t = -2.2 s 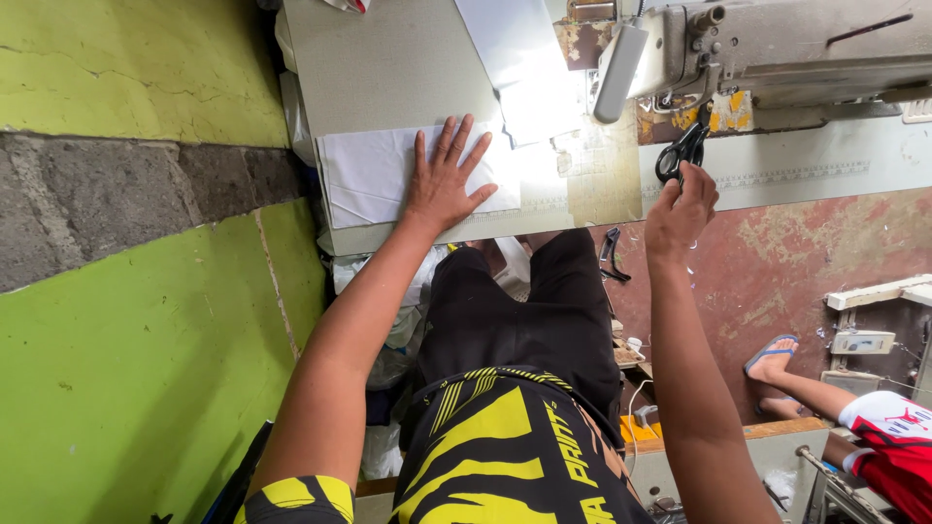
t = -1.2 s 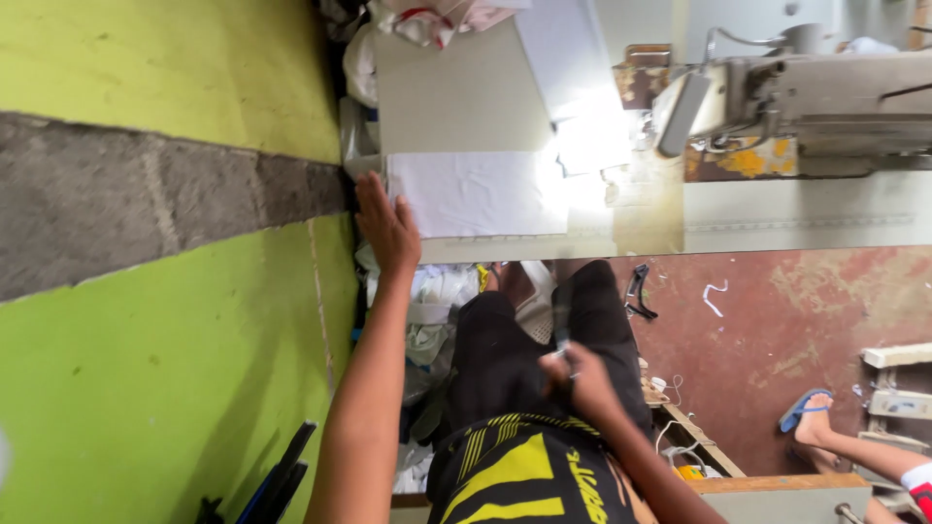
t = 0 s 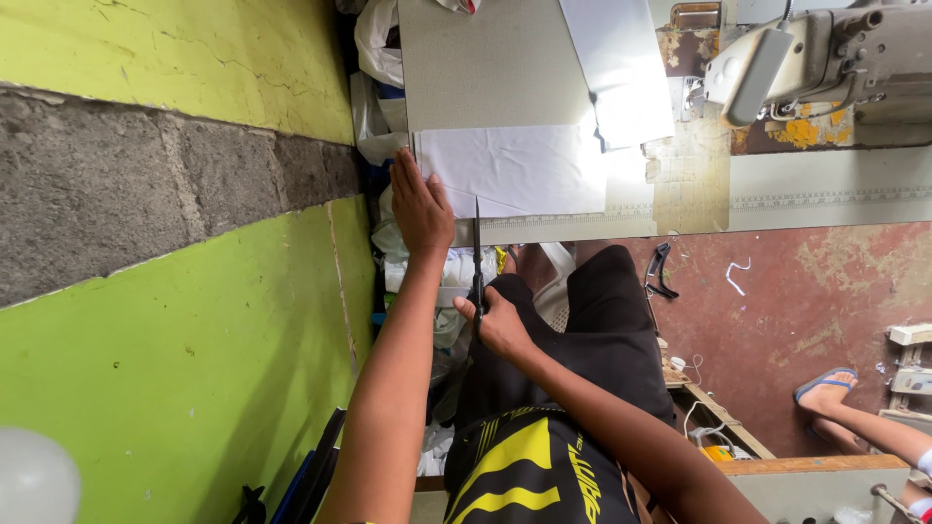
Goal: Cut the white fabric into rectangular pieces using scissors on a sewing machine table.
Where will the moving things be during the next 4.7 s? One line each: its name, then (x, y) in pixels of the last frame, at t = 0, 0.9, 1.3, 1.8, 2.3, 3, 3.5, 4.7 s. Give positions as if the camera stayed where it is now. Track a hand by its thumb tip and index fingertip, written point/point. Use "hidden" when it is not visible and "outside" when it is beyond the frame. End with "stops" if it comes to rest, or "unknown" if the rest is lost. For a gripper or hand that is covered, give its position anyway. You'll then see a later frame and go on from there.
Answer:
black scissors: (478, 271) (481, 269) (480, 253) (478, 237) (478, 226) (476, 205) (477, 202) (856, 117)
small white fabric offcut: hidden hidden hidden hidden hidden (447, 168) (447, 168) (587, 249)
left hand: (433, 177)/(405, 151) (433, 177)/(405, 149) (434, 177)/(408, 151) (435, 176)/(407, 150) (436, 176)/(408, 150) (436, 177)/(407, 151) (436, 178)/(408, 152) (580, 251)/(581, 237)
right hand: (455, 298)/(477, 314) (459, 293)/(480, 312) (458, 276)/(481, 300) (455, 264)/(476, 289) (453, 255)/(476, 280) (451, 231)/(475, 259) (451, 222)/(470, 251) (842, 168)/(850, 151)

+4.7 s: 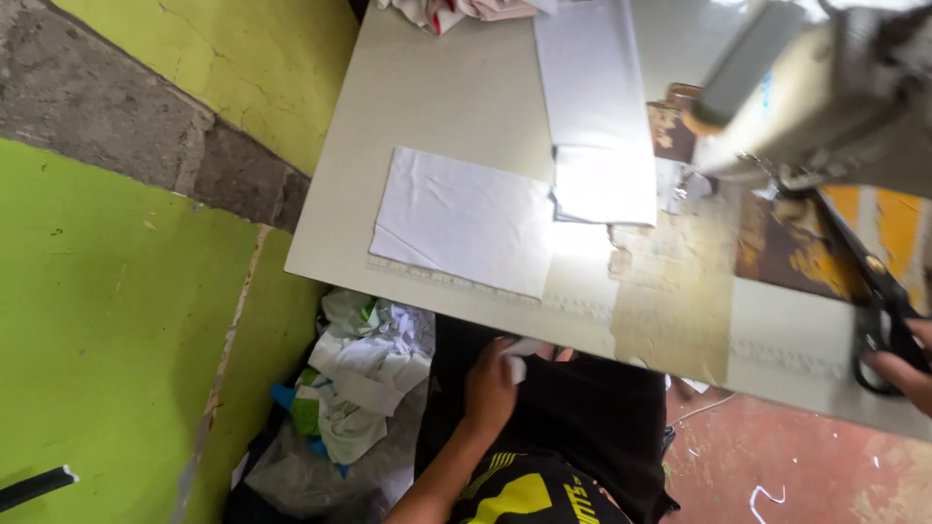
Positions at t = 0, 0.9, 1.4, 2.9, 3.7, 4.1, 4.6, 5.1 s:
black scissors: (874, 284) (791, 256) (772, 247) (797, 264) stops
white fabric rectangle: (466, 221) (466, 221) (466, 221) (441, 209) (430, 229) (462, 237) (469, 229) (465, 220)
long folded white fabric: (594, 109) (594, 109) (594, 109) (594, 109) (594, 109) (573, 130) (583, 120) (583, 120)
left hand: (505, 357)/(512, 340) (303, 230)/(306, 210) (435, 267)/(435, 249) (445, 222)/(441, 186) (435, 252)/(424, 203) (442, 230)/(458, 187) (394, 232)/(403, 200) (397, 217)/(408, 187)
right hand: (866, 354)/(875, 337) (790, 317)/(796, 298) (778, 292)/(779, 268) (606, 261)/(593, 245) (503, 276)/(484, 243) (554, 228)/(552, 199) (525, 265)/(521, 233) (527, 249)/(524, 219)

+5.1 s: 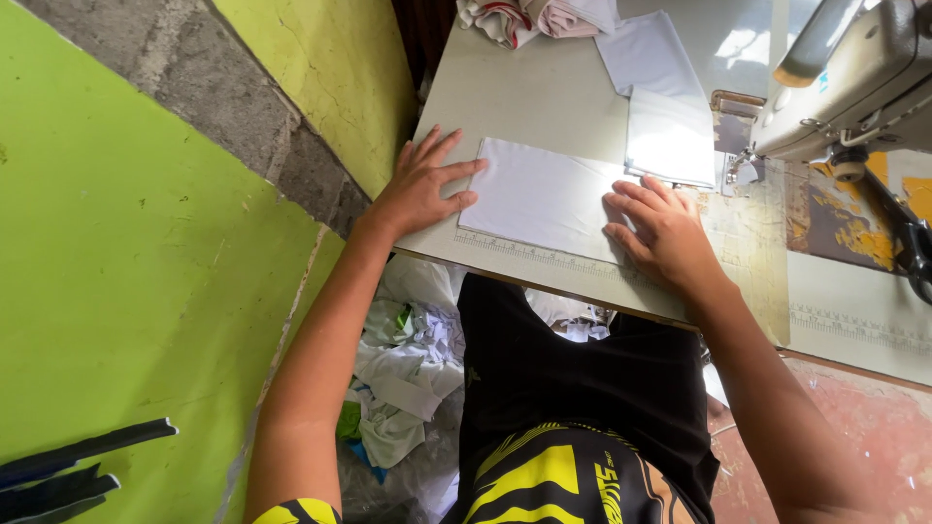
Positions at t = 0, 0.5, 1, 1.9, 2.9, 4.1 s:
long folded white fabric: (661, 102) (661, 102) (661, 102) (661, 102) (666, 83) (681, 83)
right hand: (610, 229)/(605, 200) (623, 228)/(619, 202) (623, 225)/(620, 196) (619, 229)/(617, 206) (642, 124)/(634, 99) (607, 233)/(599, 199)

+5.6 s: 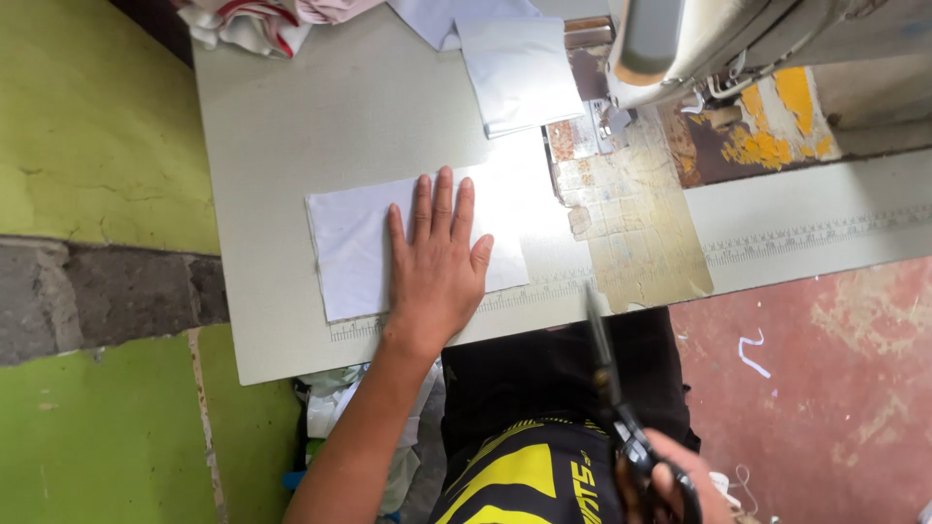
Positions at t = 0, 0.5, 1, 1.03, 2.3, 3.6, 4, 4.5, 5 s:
black scissors: (619, 415) (552, 397) (542, 375) (542, 374) (539, 350) (532, 313) (533, 308) (531, 292) (582, 362)
right hand: (654, 466)/(618, 473) (571, 450)/(549, 465) (527, 444)/(567, 451) (527, 443)/(567, 451) (518, 422)/(560, 433) (496, 377)/(554, 392) (494, 374)/(553, 387) (495, 354)/(544, 367) (570, 405)/(600, 434)

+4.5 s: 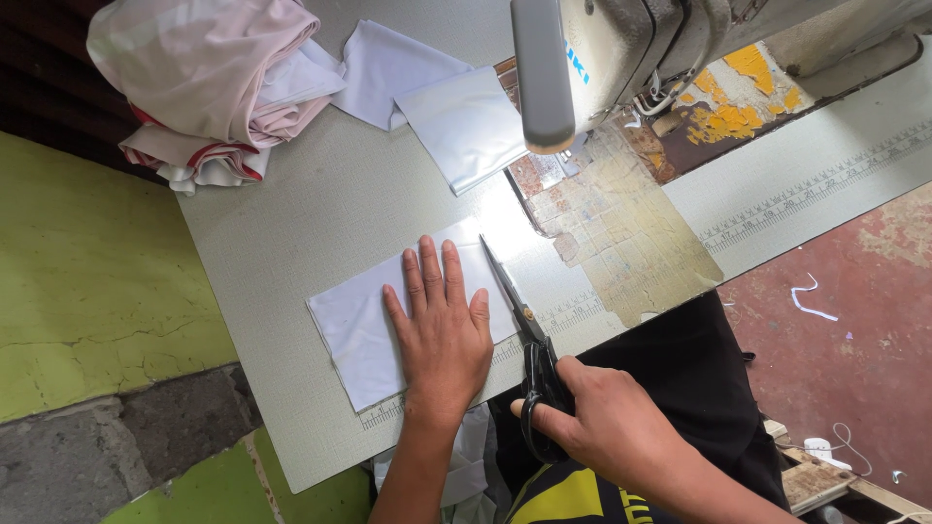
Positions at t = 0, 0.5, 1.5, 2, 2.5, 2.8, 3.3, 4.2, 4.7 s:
black scissors: (534, 338) (607, 393) (766, 256) (785, 156) (748, 85) (748, 87) (785, 101) stops
white fabric rectangle: (411, 314) (411, 314) (411, 314) (419, 316) (301, 288) stops
long folded white fabric: (441, 102) (441, 102) (441, 102) (441, 102) (441, 102) (443, 106) (548, 275) (570, 324) (576, 331)
narrow white fabric offcut: (517, 262) (517, 262) (583, 369) hidden hidden hidden hidden hidden hidden
left hand: (483, 291)/(447, 243) (484, 288)/(449, 239) (669, 388)/(640, 348) (492, 319)/(436, 275) (406, 254)/(360, 214) (471, 173)/(473, 183) (682, 313)/(661, 309) (517, 395)/(507, 362) (513, 389)/(503, 366)
right hand: (518, 406)/(570, 406) (609, 437)/(648, 459) (782, 284)/(773, 292) (804, 176)/(805, 201) (765, 107)/(770, 96) (771, 110)/(773, 99) (716, 197)/(711, 193) (690, 310)/(685, 303) (700, 292)/(694, 289)

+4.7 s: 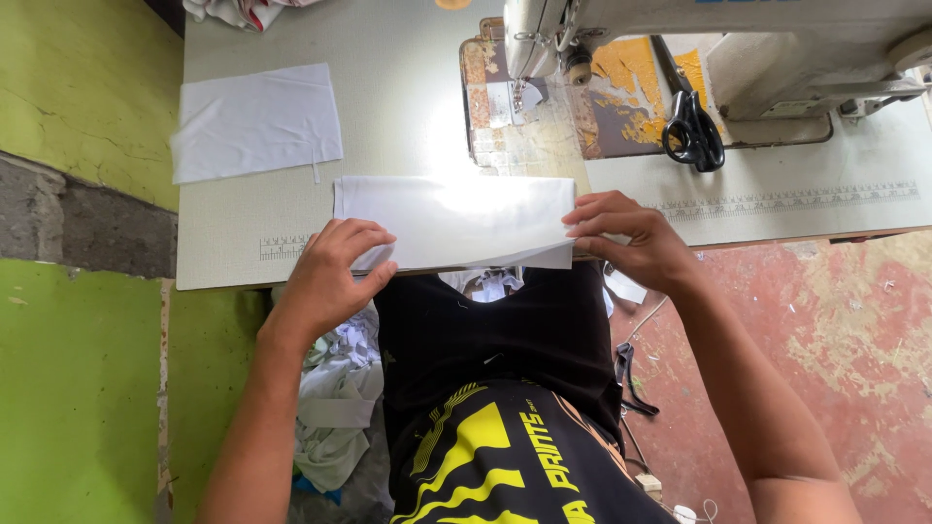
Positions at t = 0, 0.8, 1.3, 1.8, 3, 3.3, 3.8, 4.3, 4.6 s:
long folded white fabric: (454, 221) (524, 211) (527, 299) hidden (458, 207) (450, 202) (462, 218) (474, 225) (472, 216)
left hand: (392, 264)/(393, 246) (526, 291)/(520, 298) (369, 268)/(357, 265) unknown
right hand: (574, 244)/(571, 240) (675, 152)/(656, 145) (802, 182)/(804, 163) unknown

